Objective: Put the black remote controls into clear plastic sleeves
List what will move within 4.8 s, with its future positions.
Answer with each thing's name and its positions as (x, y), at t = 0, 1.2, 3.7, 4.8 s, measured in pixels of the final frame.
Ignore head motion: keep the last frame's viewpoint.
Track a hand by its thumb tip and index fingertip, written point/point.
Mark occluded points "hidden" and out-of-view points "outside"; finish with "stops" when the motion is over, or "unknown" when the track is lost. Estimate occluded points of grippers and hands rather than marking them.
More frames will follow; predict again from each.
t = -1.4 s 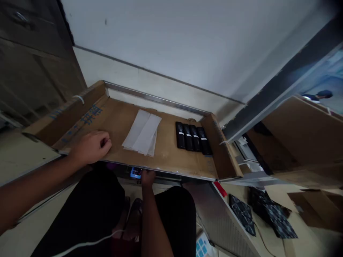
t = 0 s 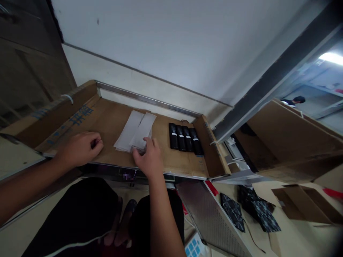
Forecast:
clear plastic sleeve: (143, 133) (129, 129) (73, 172) (134, 134)
left hand: (103, 143)/(98, 147) (105, 143)/(100, 147) (116, 176)/(106, 165) (110, 132)/(96, 119)
right hand: (137, 149)/(141, 143) (163, 150)/(160, 148) (118, 186)/(118, 195) (160, 144)/(158, 149)

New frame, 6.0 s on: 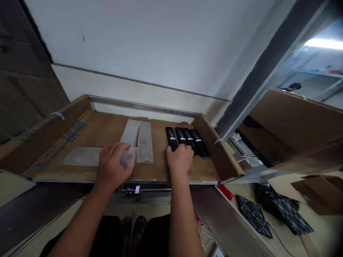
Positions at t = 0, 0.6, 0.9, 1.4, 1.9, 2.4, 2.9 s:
black remote control: (171, 139) (166, 145) (168, 144) (160, 157) (152, 157) (149, 154) (145, 155)
clear plastic sleeve: (98, 156) (106, 157) (106, 157) (102, 154) (103, 154) (103, 151) (100, 149)
left hand: (131, 153)/(131, 147) (138, 157)/(140, 152) (139, 156)/(141, 151) (132, 155)/(137, 144) (135, 156)/(139, 149) (134, 158)/(136, 145) (129, 152)/(129, 155)
right hand: (172, 147)/(178, 147) (166, 157)/(172, 156) (168, 149)/(171, 154) (180, 153)/(184, 167) (167, 151)/(172, 165) (160, 149)/(164, 164) (154, 154)/(158, 166)

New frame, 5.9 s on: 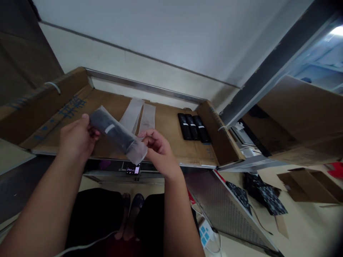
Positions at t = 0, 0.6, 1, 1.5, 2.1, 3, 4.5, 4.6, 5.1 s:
black remote control: (112, 132) (106, 127) (102, 122) (104, 122) (106, 126) (106, 125) (97, 105) (97, 104) (87, 104)
clear plastic sleeve: (118, 134) (109, 130) (108, 126) (109, 127) (110, 132) (112, 131) (92, 119) (91, 119) (79, 110)
left hand: (93, 116)/(92, 122) (106, 113)/(90, 110) (100, 111)/(79, 108) (98, 111)/(72, 104) (104, 114)/(78, 101) (101, 111)/(82, 104) unknown
right hand: (136, 148)/(139, 138) (125, 150)/(125, 138) (129, 148)/(134, 143) (130, 153)/(130, 157) (131, 142)/(136, 143) (133, 161)/(137, 148) (171, 136)/(167, 135) (171, 136)/(167, 135) (180, 134)/(179, 130)

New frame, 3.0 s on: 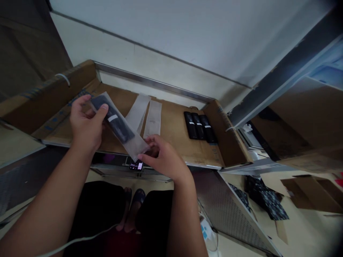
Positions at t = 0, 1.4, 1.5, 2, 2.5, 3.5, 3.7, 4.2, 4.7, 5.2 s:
black remote control: (114, 119) (105, 99) (104, 98) (95, 98) stops
black remote control: (190, 125) (190, 125) (190, 125) (190, 125) (190, 125) (171, 134) (163, 139) (163, 137) (163, 134) (156, 130)
clear plastic sleeve: (120, 126) (100, 113) (99, 112) (87, 104) stops
clear plastic sleeve: (137, 114) (137, 114) (137, 114) (137, 114) (139, 115) (140, 112) (140, 111) (142, 109) (130, 106) (134, 106)
right hand: (140, 157)/(143, 144) (178, 134)/(173, 132) (178, 134)/(173, 132) (187, 132)/(185, 128) (188, 134)/(195, 132) (179, 137)/(178, 144) (173, 143)/(173, 150) (171, 139)/(171, 148) (170, 135)/(171, 146) (160, 135)/(162, 143)

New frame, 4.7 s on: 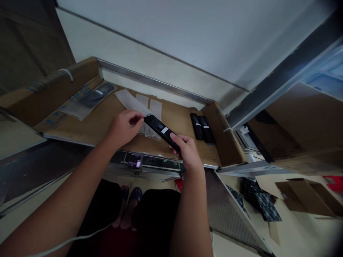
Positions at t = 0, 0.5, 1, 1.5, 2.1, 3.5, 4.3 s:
black remote control: (163, 132) (157, 128) (161, 120) (176, 123) (177, 126) (178, 131) (127, 109)
clear plastic sleeve: (132, 104) (136, 103) (153, 102) (178, 112) (178, 120) (182, 137) (135, 115)
left hand: (143, 119)/(144, 118) (149, 126)/(153, 126) (156, 129)/(159, 128) (168, 128)/(172, 129) (170, 129)/(171, 129) (172, 114)/(180, 129) (126, 99)/(132, 102)
right hand: (170, 133)/(170, 144) (160, 132)/(162, 140) (161, 128)/(162, 125) (178, 125)/(183, 132) (176, 135)/(183, 137) (190, 141)/(200, 150) (166, 139)/(162, 143)

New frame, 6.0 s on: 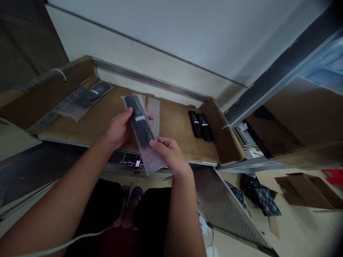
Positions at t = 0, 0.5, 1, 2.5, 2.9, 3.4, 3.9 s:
black remote control: (140, 121) (146, 118) hidden (97, 103) stops
black remote control: (195, 124) (195, 124) (195, 124) (188, 125) (191, 123) (190, 126) (174, 129)
clear plastic sleeve: (143, 132) (148, 129) hidden (89, 111) stops
clear plastic sleeve: (140, 102) (140, 102) (140, 102) (140, 102) (140, 102) (139, 113) (132, 111)
left hand: (133, 105)/(146, 111) (141, 106)/(148, 113) unknown
right hand: (150, 140)/(148, 147) (149, 136)/(152, 143) (171, 125)/(167, 132) (182, 132)/(188, 134) (184, 130)/(188, 135) (184, 129)/(186, 135) (181, 134)/(182, 143)

